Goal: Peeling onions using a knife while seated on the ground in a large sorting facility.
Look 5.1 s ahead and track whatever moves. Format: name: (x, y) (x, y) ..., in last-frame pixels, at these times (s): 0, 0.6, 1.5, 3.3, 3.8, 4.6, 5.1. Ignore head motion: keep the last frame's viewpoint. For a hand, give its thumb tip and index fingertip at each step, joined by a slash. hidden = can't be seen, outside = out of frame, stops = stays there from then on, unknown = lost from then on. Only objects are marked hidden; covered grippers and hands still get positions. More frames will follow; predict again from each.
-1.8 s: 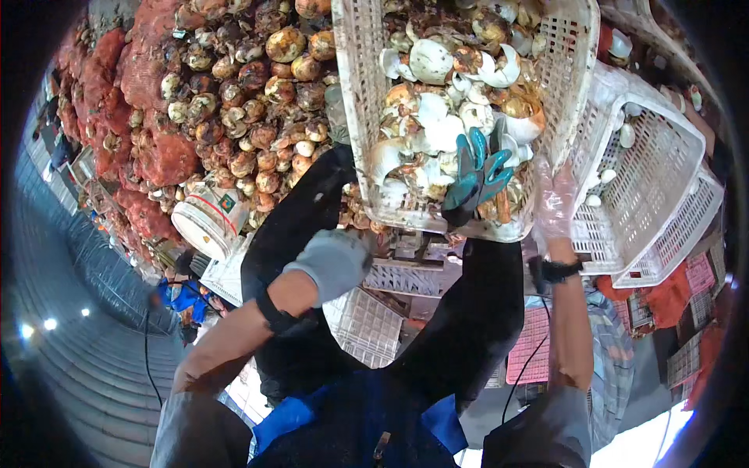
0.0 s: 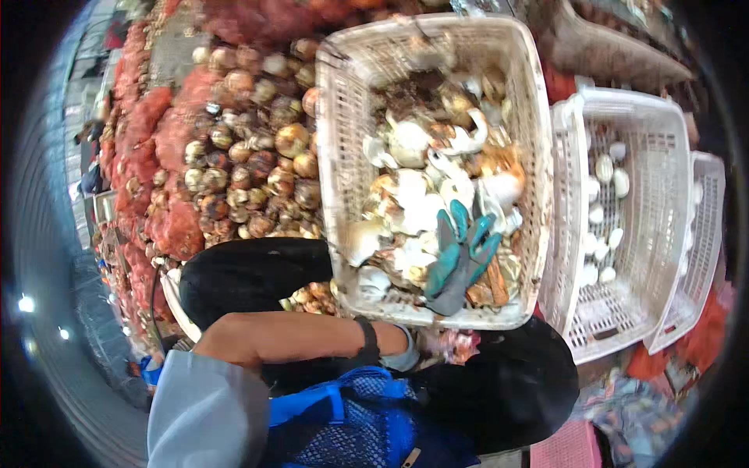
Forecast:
left hand: (399, 352)/(403, 344) (431, 312)/(452, 282) (250, 355)/(271, 305) (400, 304)/(423, 287) (412, 350)/(422, 311) (407, 303)/(409, 282) (425, 317)/(430, 294)
right hand: (529, 312)/(530, 307) (544, 400)/(552, 393) (489, 260)/(497, 245) (436, 288)/(437, 283) (433, 318)/(437, 303) (421, 321)/(425, 316) (452, 260)/(450, 264)

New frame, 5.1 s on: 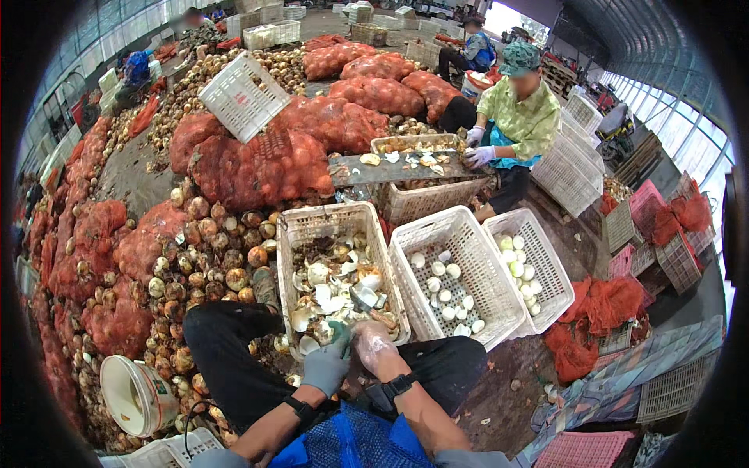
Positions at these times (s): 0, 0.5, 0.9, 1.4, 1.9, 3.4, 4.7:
left hand: (347, 355)/(344, 341) (343, 348)/(345, 326) (357, 357)/(360, 339) (374, 354)/(379, 334) (363, 335)/(360, 313) (387, 339)/(383, 327) (319, 309)/(316, 295)
right hand: (351, 328)/(352, 331) (340, 339)/(338, 340) (344, 313)/(331, 314) (357, 290)/(346, 286) (367, 272)/(370, 266) (412, 257)/(394, 255) (321, 354)/(337, 341)

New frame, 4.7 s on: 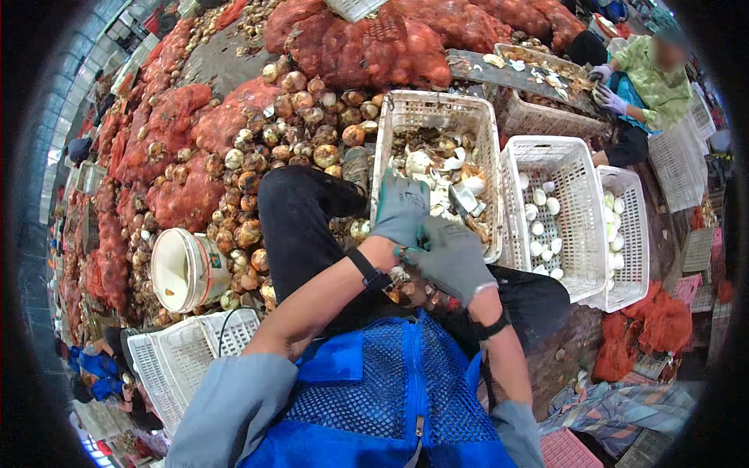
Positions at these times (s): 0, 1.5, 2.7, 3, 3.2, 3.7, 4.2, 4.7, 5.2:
knife with curved dark blade: (466, 215) (466, 215) hidden hidden hidden hidden (461, 210) (454, 206) (450, 205)
left hand: (415, 198)/(416, 182) (440, 180)/(427, 159) (470, 264)/(449, 260) (471, 265)/(457, 265) (471, 272)/(449, 271) (476, 278)/(456, 281) (419, 198)/(423, 207) (376, 250)/(372, 255) (394, 229)/(402, 236)
right hand: (407, 248)/(427, 237) (419, 257)/(419, 252) (504, 181)/(476, 173) (469, 192)/(482, 182) (459, 194)/(474, 184) (472, 190)/(460, 188) (477, 216)/(481, 214) (462, 224)/(468, 220) (453, 223)/(456, 225)

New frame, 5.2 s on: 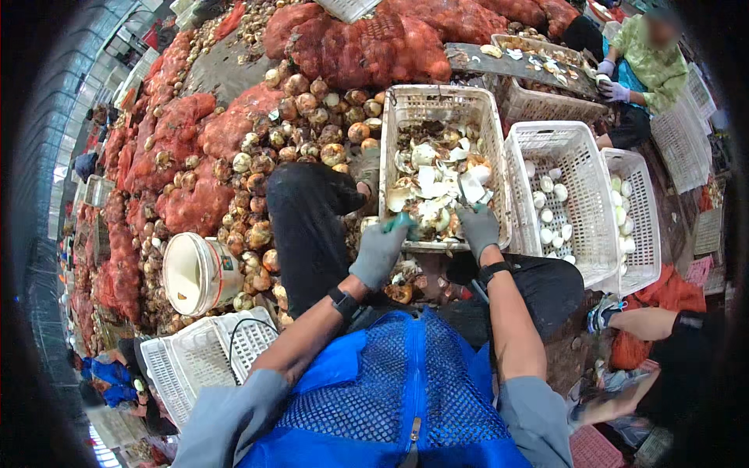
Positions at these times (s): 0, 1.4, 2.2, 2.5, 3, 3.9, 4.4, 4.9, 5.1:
knife with curved dark blade: (463, 197) (457, 155) (447, 163) (442, 168) (475, 168) (471, 175) (453, 178) (431, 196) (429, 198)
large brown-skinned onion: hidden hidden (369, 158) (415, 169) (438, 196) (435, 197) (424, 192) (416, 196) (416, 198)
left hand: (408, 219)/(415, 227) (349, 209)/(354, 213) (353, 157)/(367, 151) (391, 150)/(422, 150) (430, 193)/(432, 163) (429, 199)/(431, 176) (422, 192)/(421, 171) (418, 197)/(413, 175) (421, 199)/(410, 175)
right hand: (466, 213)/(470, 216) (449, 182)/(457, 181) (438, 179)/(441, 168) (435, 194)/(446, 178) (471, 198)/(456, 199) (453, 210)/(453, 194) (447, 216)/(456, 200) (437, 239)/(455, 200) (435, 241)/(453, 202)

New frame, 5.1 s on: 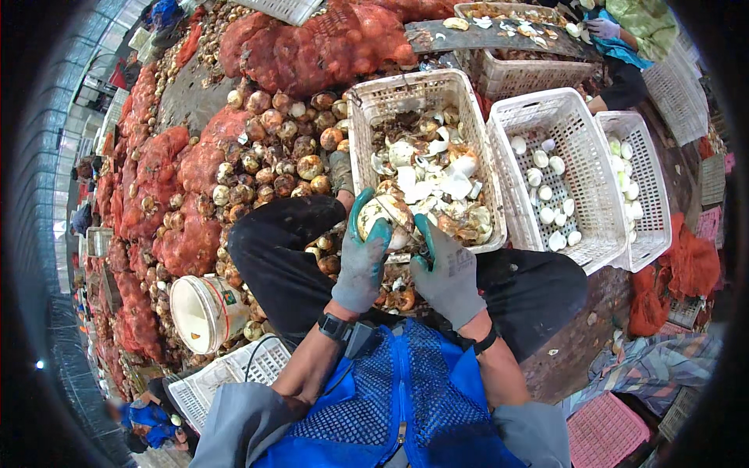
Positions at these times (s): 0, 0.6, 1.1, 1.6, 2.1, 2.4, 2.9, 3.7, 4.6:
knife with curved dark blade: (398, 219) (401, 221) (454, 209) (453, 196) (452, 231) (459, 228) (431, 262) (419, 239) (421, 238)
large brown-skinned onion: (384, 222) (387, 230) (385, 224) (430, 244) (418, 240) (407, 247) (397, 243) (392, 238) (407, 241)
left hand: (386, 228)/(375, 194) (388, 226)/(383, 201) (355, 211)/(387, 193) (431, 261)/(416, 200) (415, 266)/(416, 233) (387, 250)/(407, 231) (387, 249)/(410, 242) (401, 254)/(389, 208) (386, 241)/(405, 223)
right hand: (414, 261)/(426, 216) (416, 256)/(422, 212) (452, 234)/(461, 212) (464, 235)/(432, 231) (446, 254)/(452, 229) (448, 266)/(454, 241) (427, 286)/(442, 245) (420, 276)/(439, 234) (445, 259)/(447, 225)

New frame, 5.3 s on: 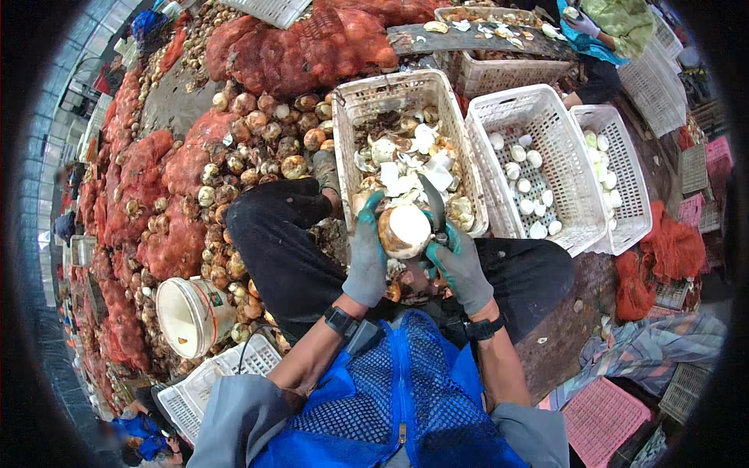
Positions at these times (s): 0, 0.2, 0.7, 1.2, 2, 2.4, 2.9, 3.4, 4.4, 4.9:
knife with curved dark blade: (434, 207) (436, 207) (451, 201) (432, 217) (418, 224) (428, 245) (406, 218) (410, 219) (419, 219) (446, 201)
large brown-skinned onion: (403, 230) (403, 228) (415, 229) (396, 224) (392, 225) (378, 213) (388, 223) (394, 226) (401, 226) (404, 225)
left hand: (361, 211)/(384, 197) (375, 220)/(388, 202) (401, 235)/(399, 211) (382, 220)/(393, 203) (397, 230)/(392, 199) (369, 217)/(382, 199) (372, 221)/(387, 199) (393, 231)/(394, 202) (394, 227)/(397, 204) (398, 237)/(398, 214)
right hand: (430, 247)/(421, 227) (430, 239)/(424, 234) (442, 231)/(436, 218) (428, 254)/(431, 242) (429, 264)/(426, 252) (434, 278)/(433, 253) (416, 256)/(422, 221) (422, 258)/(425, 235) (423, 258)/(431, 225) (444, 224)/(435, 232)

